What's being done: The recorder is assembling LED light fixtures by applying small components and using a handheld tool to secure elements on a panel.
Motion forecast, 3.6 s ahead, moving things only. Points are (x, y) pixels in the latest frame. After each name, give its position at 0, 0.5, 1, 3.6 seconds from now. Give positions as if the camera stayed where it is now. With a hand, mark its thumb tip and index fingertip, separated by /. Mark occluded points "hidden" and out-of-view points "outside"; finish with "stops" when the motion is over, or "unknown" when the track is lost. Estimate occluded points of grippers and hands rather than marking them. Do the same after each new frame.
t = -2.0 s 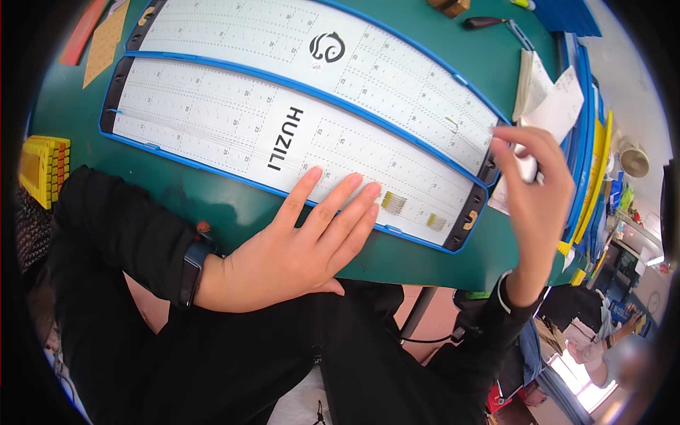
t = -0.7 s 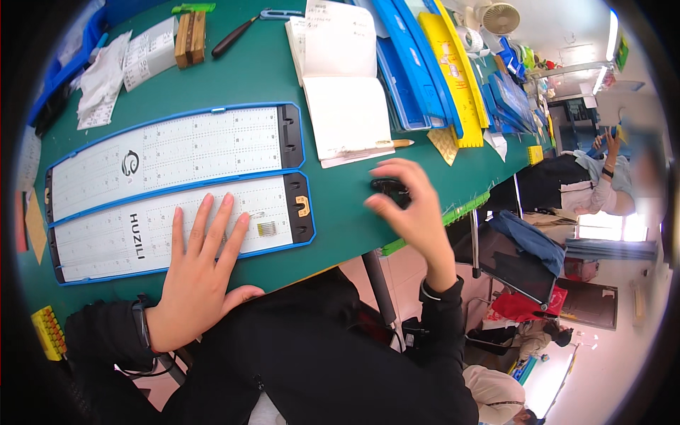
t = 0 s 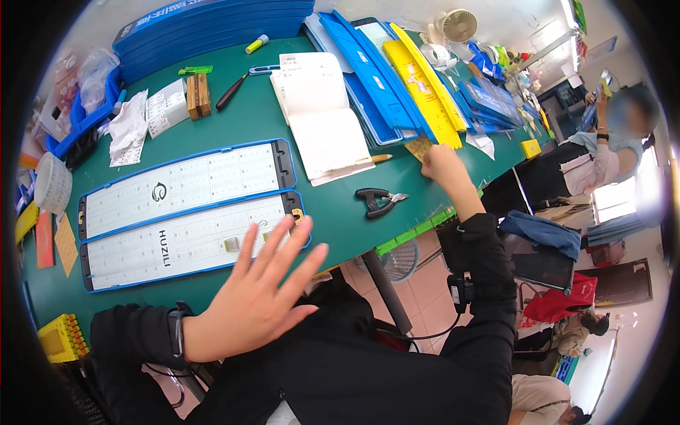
yellow handwritten paper note: (420, 150) (404, 206) (322, 244) (256, 279)
left hand: (305, 313)/(318, 249) (328, 298)/(334, 219) (307, 258)/(324, 236) (282, 250)/(284, 236)
right hand: (426, 167)/(426, 162) (443, 227)/(426, 220) (378, 240)/(367, 207) (511, 240)/(475, 169)

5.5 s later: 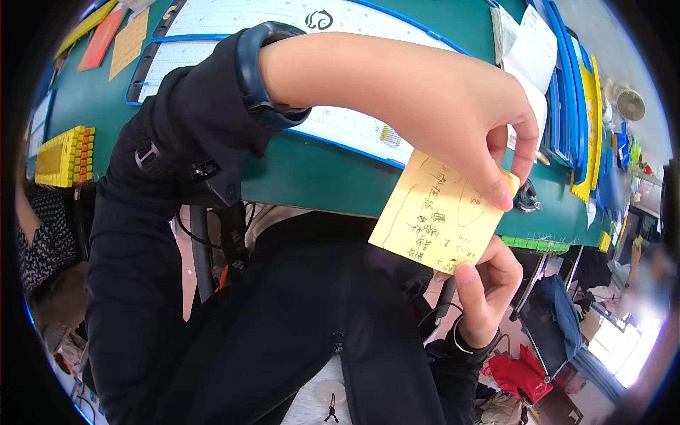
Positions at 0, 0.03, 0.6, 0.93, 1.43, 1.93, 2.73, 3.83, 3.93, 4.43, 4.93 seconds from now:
yellow handwritten paper note: (443, 212) (444, 214) (524, 224) (545, 292) hidden hidden hidden hidden hidden hidden hidden
black-handled pliers: (527, 198) (527, 198) (527, 198) (527, 198) (527, 198) (527, 198) (527, 198) (491, 173) (491, 173) (492, 180) (491, 179)
left hand: (503, 207)/(496, 176) (503, 206)/(496, 175) (528, 228)/(551, 202) (535, 160)/(542, 150) (372, 74)/(408, 78) (308, 45)/(339, 40) (382, 193)/(422, 148) (365, 195)/(422, 149) (362, 193)/(419, 149) (358, 189)/(410, 151) (360, 185)/(413, 152)
right hand: (452, 265)/(455, 267) (454, 264)/(456, 266) (512, 240)/(519, 183) (555, 287)/(548, 291) (479, 267)/(470, 270) (476, 269)/(474, 269) (510, 217)/(533, 173) (554, 163)/(531, 156) (555, 164)/(532, 158) (555, 166)/(536, 165) (552, 166)/(534, 167)

